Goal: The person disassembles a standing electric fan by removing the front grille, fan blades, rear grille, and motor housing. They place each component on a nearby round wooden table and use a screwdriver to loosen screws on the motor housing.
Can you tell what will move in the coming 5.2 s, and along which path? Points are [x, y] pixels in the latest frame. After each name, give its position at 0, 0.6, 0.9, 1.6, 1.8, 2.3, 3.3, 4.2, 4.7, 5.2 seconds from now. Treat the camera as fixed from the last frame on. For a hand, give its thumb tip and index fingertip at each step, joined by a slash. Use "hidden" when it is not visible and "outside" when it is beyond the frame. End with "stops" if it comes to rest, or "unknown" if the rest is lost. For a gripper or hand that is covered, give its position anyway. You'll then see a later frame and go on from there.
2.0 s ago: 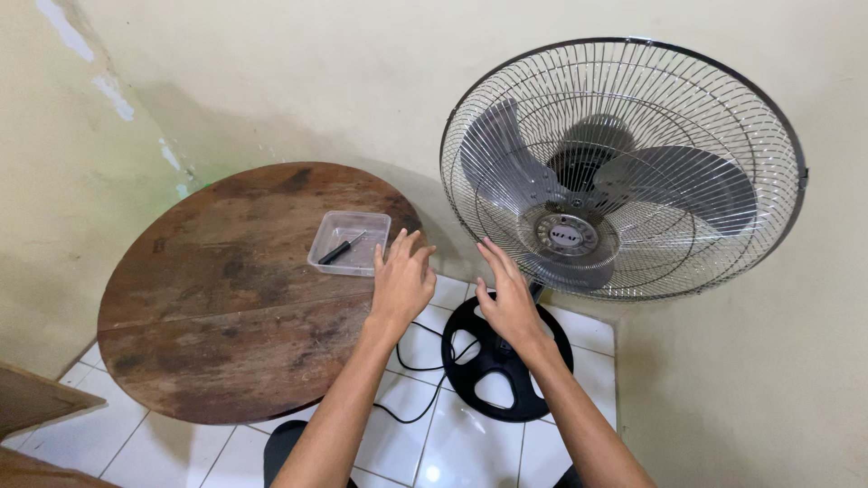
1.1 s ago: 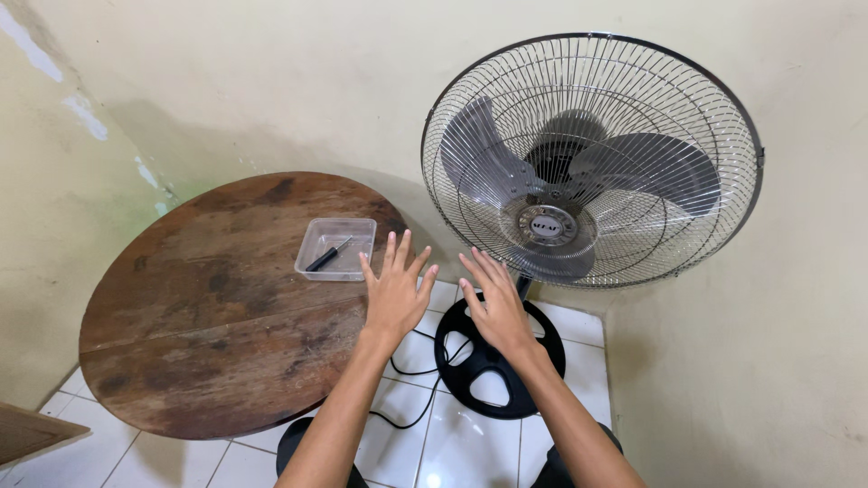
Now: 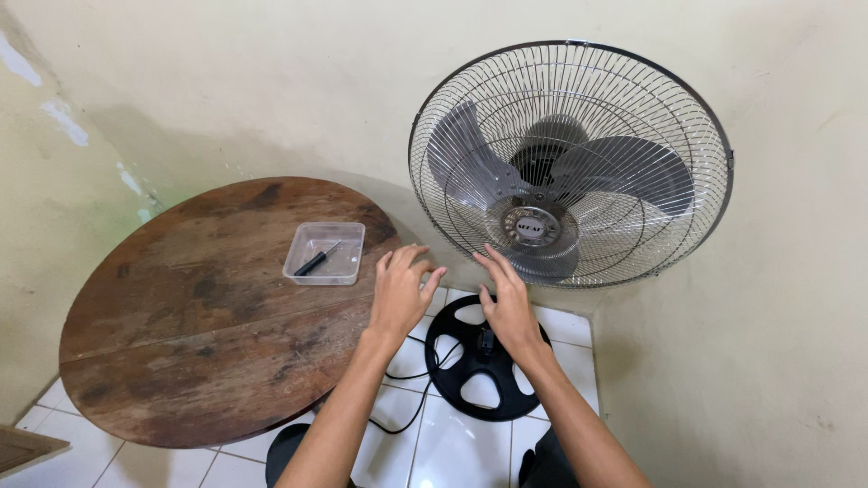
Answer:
round wire front fan grille: [560, 176] [560, 176] [560, 176] [560, 176] [560, 176] [560, 176] [560, 176] [561, 194] [564, 197] [567, 199]
left hand: [443, 272]/[433, 268] [375, 282]/[370, 234] [308, 283]/[297, 289] [176, 336]/[166, 341] [160, 341]/[148, 348] [308, 296]/[302, 287] [560, 154]/[578, 95] [579, 104]/[578, 59] [597, 107]/[589, 60] [601, 110]/[591, 58]
right hand: [479, 286]/[476, 250] [425, 281]/[422, 245] [337, 288]/[342, 281] [198, 334]/[200, 324] [190, 331]/[166, 325] [315, 285]/[304, 278] [603, 158]/[639, 103] [633, 113]/[656, 84] [647, 113]/[668, 83] [659, 115]/[675, 83]

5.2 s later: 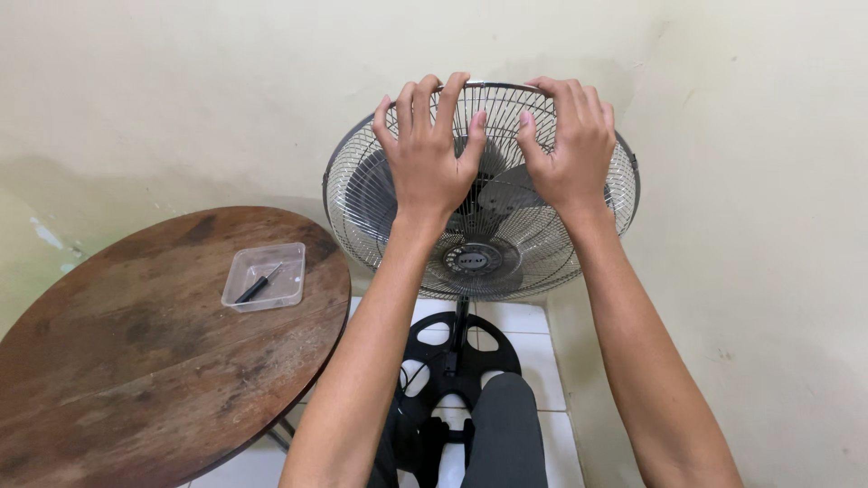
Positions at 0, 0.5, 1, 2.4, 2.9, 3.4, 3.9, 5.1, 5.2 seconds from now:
round wire front fan grille: [479, 201] [484, 202] [494, 211] [497, 216] [495, 214] [494, 214] [493, 217] [479, 202] [483, 201]
left hand: [478, 118]/[461, 76] [460, 123]/[462, 77] [370, 136]/[381, 130] [367, 168]/[369, 136] [324, 196]/[343, 179] [330, 204]/[331, 185] [324, 202]/[329, 192] [521, 59]/[511, 67] [521, 53]/[510, 63]
right hand: [525, 118]/[533, 91] [529, 116]/[538, 91] [553, 121]/[558, 96] [418, 84]/[430, 109] [421, 85]/[430, 99] [412, 114]/[428, 112] [422, 111]/[422, 103] [637, 112]/[629, 93] [656, 133]/[652, 124]

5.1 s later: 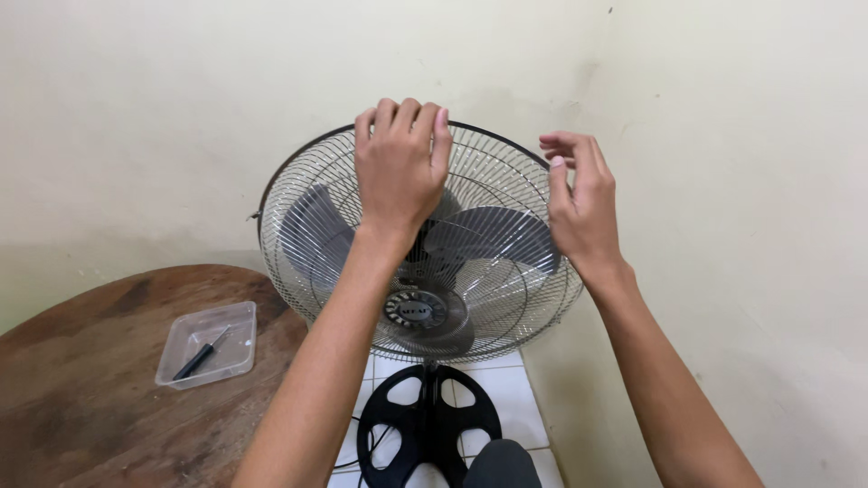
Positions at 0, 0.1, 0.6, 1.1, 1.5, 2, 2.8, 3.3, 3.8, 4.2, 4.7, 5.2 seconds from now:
round wire front fan grille: [420, 251] [425, 249] [424, 242] [427, 239] [413, 237] [406, 235] [407, 236] [417, 241] [429, 241] [439, 248] [444, 240] [437, 234]
left hand: [442, 114]/[435, 120] [442, 109]/[435, 117] [456, 103]/[445, 114] [461, 100]/[450, 110] [571, 185]/[556, 164] [569, 173]/[554, 158] [568, 175]/[550, 157] [529, 181]/[554, 136] [334, 180]/[300, 138] [279, 208]/[271, 174] [299, 313]/[330, 313] [331, 345]/[322, 323]
right hand: [556, 156]/[547, 139] [576, 173]/[573, 164] [589, 179]/[572, 184] [600, 181]/[561, 191] [596, 213]/[553, 211] [561, 294]/[539, 280] [579, 290]/[562, 278] [584, 157]/[563, 157] [574, 139]/[560, 131] [305, 181]/[303, 151] [284, 180]/[305, 166] [296, 176]/[311, 166]

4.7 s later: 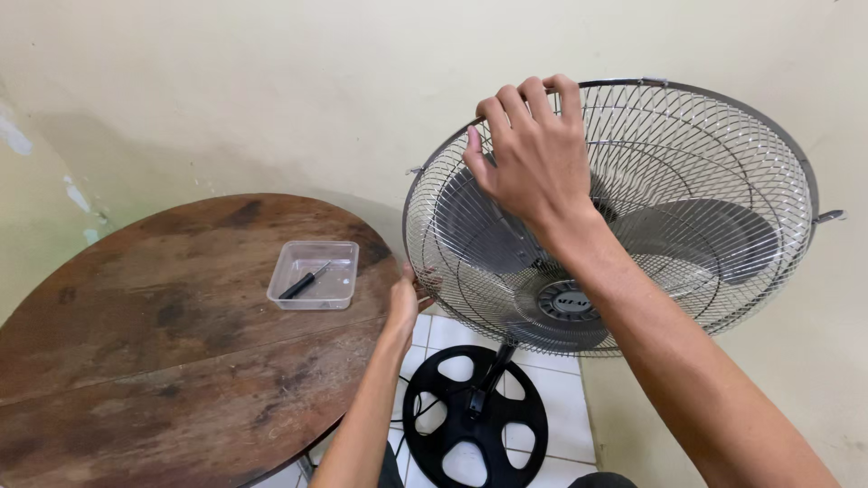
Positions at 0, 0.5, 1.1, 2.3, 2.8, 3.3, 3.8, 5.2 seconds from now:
round wire front fan grille: [597, 230] [594, 222] [598, 221] [602, 239] [597, 238] [614, 228] [574, 243] [166, 325]
left hand: [406, 264]/[431, 271] [429, 303]/[424, 280] [421, 300]/[424, 278] [438, 158]/[450, 148] [419, 157]/[421, 163] [419, 143]/[427, 148] [357, 181]/[373, 182] outside
right hand: [475, 128]/[498, 118] [487, 126]/[502, 119] [487, 125]/[506, 118] [766, 158]/[802, 129] [834, 224]/[774, 222] outside/[826, 187] [855, 198]/[790, 201] [349, 286]/[341, 268]

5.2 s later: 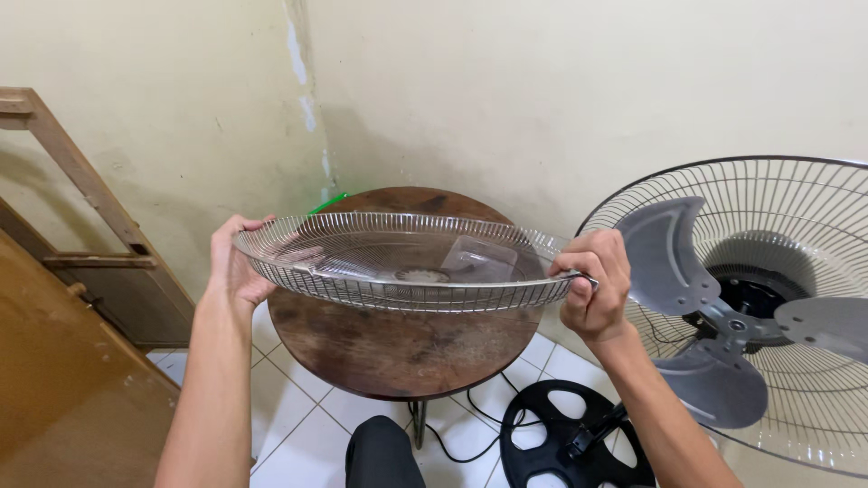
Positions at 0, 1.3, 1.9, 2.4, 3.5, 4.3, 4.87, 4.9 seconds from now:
round wire front fan grille: [414, 264] [399, 255] [400, 250] [393, 246] [391, 240] [391, 245] [379, 248] [378, 247]
clear plastic container: [480, 260] [480, 260] [480, 260] [483, 279] [512, 298] [504, 313] [497, 303] [497, 303]
left hand: [253, 223]/[278, 217] [313, 270]/[298, 264] [448, 303]/[447, 275] [444, 286]/[443, 278] [444, 295]/[443, 288] [435, 307]/[438, 300] [429, 310]/[435, 289] [430, 311]/[436, 287]
right hand: [571, 271]/[556, 259] [492, 246]/[502, 233] [491, 249]/[503, 233] [507, 297]/[533, 283] [535, 326]/[543, 302] [519, 344]/[543, 309] [508, 326]/[532, 294] [508, 323]/[532, 290]

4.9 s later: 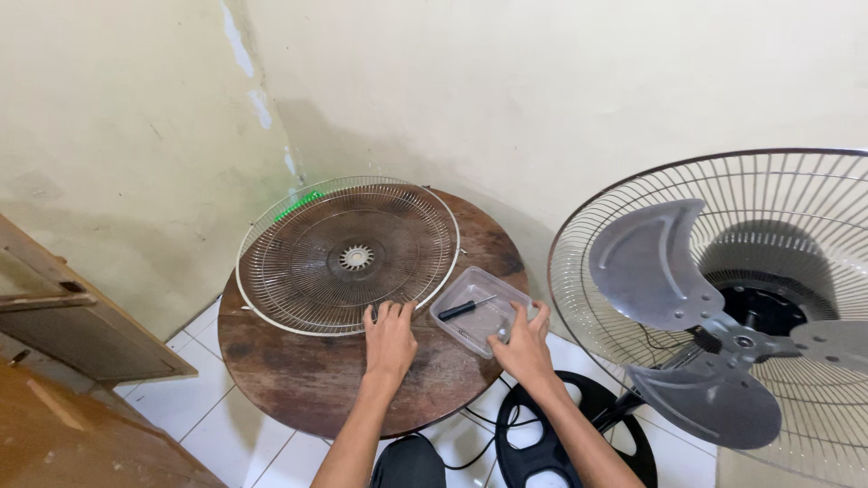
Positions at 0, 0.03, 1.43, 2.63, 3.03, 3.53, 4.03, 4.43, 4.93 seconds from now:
three-blade metal fan propeller: [742, 342] [742, 342] [697, 330] [570, 313] [467, 300] [412, 316] [414, 318] [413, 308] [405, 301]
small metal bolt: [486, 337] [486, 337] [486, 337] hidden hidden hidden [469, 330] [462, 313] [444, 334]
left hand: [405, 325]/[411, 302] [406, 327]/[412, 300] [768, 375]/[752, 346] [607, 345]/[588, 318] [472, 305]/[468, 300] [414, 296]/[410, 306] [411, 297]/[408, 307] [409, 289]/[404, 302] [402, 268]/[412, 285]
right hand: [491, 339]/[517, 302] [490, 338]/[516, 299] [759, 393]/[779, 361] [612, 367]/[613, 331] [493, 336]/[486, 310] [481, 334]/[473, 326] [475, 337]/[471, 328] [470, 317]/[464, 308] [463, 331]/[455, 313]

